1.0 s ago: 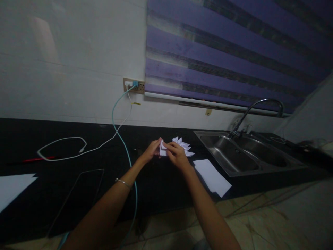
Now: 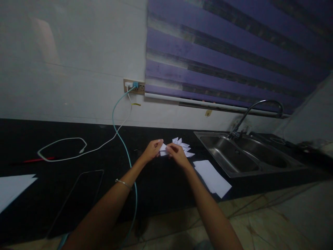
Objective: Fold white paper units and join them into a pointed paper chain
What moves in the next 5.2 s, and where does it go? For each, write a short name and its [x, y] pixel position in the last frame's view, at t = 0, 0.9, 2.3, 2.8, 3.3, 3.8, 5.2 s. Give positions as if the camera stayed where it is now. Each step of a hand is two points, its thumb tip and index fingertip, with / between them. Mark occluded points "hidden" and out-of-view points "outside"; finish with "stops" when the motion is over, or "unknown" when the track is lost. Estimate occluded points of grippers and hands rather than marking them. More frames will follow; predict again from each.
left hand: [164, 141]/[162, 148] [165, 142]/[163, 151] [166, 144]/[165, 151] [168, 147]/[167, 154] [169, 147]/[169, 151] [167, 147]/[167, 153] [168, 147]/[165, 151]

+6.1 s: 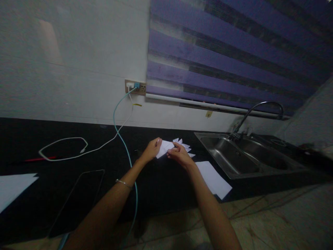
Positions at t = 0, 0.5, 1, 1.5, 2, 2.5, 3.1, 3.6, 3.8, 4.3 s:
left hand: [162, 140]/[161, 146] [168, 147]/[168, 149] [165, 143]/[164, 146] [166, 145]/[167, 146] [166, 144]/[167, 145] [167, 146]/[169, 147] [168, 145]/[170, 151] [162, 139]/[162, 144] [162, 140]/[162, 144] [167, 146]/[168, 142]
right hand: [168, 151]/[169, 145] [172, 146]/[172, 149] [171, 147]/[170, 149] [171, 147]/[171, 150] [173, 148]/[174, 150] [172, 148]/[170, 147] [168, 147]/[166, 149] [171, 145]/[172, 145] stops

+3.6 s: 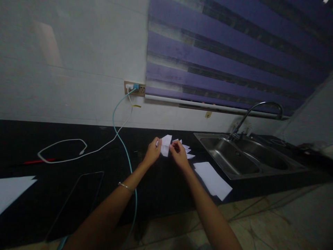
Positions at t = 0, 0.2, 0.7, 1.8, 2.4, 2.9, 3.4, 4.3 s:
white folded paper boat: [165, 144] [165, 143] [167, 145] [168, 152] [168, 147] stops
left hand: [162, 140]/[162, 145] [161, 141]/[162, 145] [167, 147]/[167, 143] [166, 151]/[164, 150] [164, 146]/[164, 145] [166, 150]/[167, 146] [167, 149]/[167, 149] [161, 149]/[164, 149]

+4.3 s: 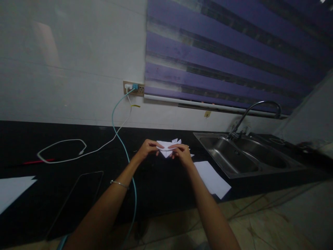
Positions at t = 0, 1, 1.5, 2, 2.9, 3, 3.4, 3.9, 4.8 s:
left hand: [160, 148]/[163, 148] [168, 149]/[167, 148] [166, 149]/[165, 149] [165, 145]/[165, 150] [161, 139]/[160, 148] [161, 139]/[161, 147] [160, 139]/[161, 140] [161, 139]/[162, 141] [162, 142]/[160, 145]
right hand: [173, 149]/[169, 148] [169, 149]/[172, 142] [168, 150]/[166, 153] [169, 150]/[167, 154] [165, 154]/[164, 155] [166, 153]/[166, 156] [171, 148]/[171, 148] [174, 144]/[172, 142] [174, 145]/[173, 144]

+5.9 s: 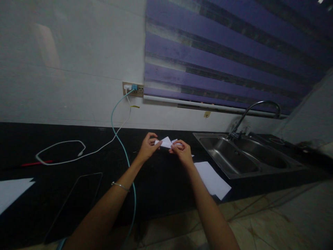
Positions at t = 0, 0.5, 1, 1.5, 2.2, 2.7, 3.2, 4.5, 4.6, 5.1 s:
white folded paper boat: [166, 143] [165, 144] [162, 144] [161, 143] [163, 144] [163, 144] [164, 142] [163, 148] stops
left hand: [162, 142]/[156, 137] [165, 145]/[161, 156] [167, 149]/[161, 157] [165, 146]/[162, 155] [160, 141]/[155, 154] [158, 138]/[156, 148] [163, 144]/[161, 137] [161, 141]/[164, 150] [163, 143]/[165, 150] [166, 151]/[166, 152]
right hand: [172, 146]/[174, 144] [171, 147]/[171, 145] [169, 148]/[170, 146] [167, 149]/[165, 153] [167, 149]/[165, 154] [168, 149]/[167, 154] [171, 146]/[170, 143] [169, 149]/[168, 148] stops

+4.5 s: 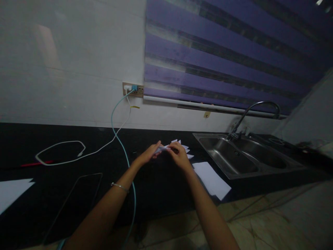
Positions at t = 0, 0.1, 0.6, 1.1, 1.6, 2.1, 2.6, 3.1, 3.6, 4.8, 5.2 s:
white folded paper boat: [162, 149] [163, 149] [162, 149] [163, 149] [162, 148] [161, 150] [158, 156] [155, 168] [157, 166] [159, 153] [161, 153]
left hand: [161, 141]/[164, 151] [162, 143]/[165, 151] [166, 151]/[166, 152] [167, 149]/[164, 156] [165, 148]/[164, 156] [166, 151]/[164, 160] [163, 147]/[165, 155] [164, 160]/[163, 163] [163, 156]/[165, 157] [159, 145]/[157, 152] [158, 146]/[156, 146]
right hand: [169, 149]/[167, 149] [168, 149]/[167, 150] [169, 150]/[166, 151] [169, 149]/[169, 142] [172, 146]/[171, 141] [168, 152]/[167, 155] [168, 154]/[168, 156] [164, 160]/[164, 161] [165, 155]/[166, 159] [163, 160]/[162, 154] [165, 157]/[162, 154]

